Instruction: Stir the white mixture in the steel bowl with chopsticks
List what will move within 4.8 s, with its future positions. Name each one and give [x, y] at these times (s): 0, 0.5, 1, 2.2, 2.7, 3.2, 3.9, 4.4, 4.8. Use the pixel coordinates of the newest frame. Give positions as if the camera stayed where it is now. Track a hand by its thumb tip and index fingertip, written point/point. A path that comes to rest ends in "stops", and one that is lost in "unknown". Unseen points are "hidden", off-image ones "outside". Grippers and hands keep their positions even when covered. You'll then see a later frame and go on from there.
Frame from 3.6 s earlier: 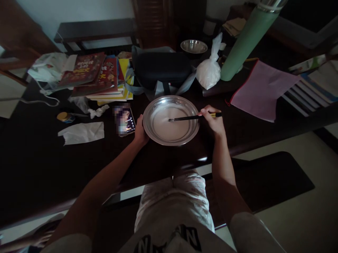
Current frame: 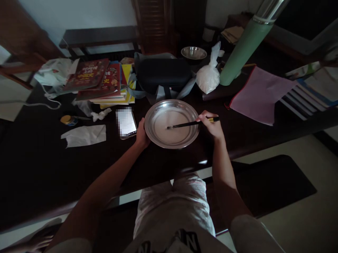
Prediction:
pair of black chopsticks: [193, 123] [198, 121] [200, 124] [194, 122] [200, 123] [194, 123] [194, 122] [200, 124] [197, 125]
right hand: [200, 115]/[198, 122] [204, 112]/[202, 121] [206, 112]/[204, 122] [201, 115]/[200, 122] [206, 111]/[203, 120] [201, 115]/[199, 122] [201, 114]/[198, 121] [205, 111]/[201, 120] [203, 113]/[200, 121]

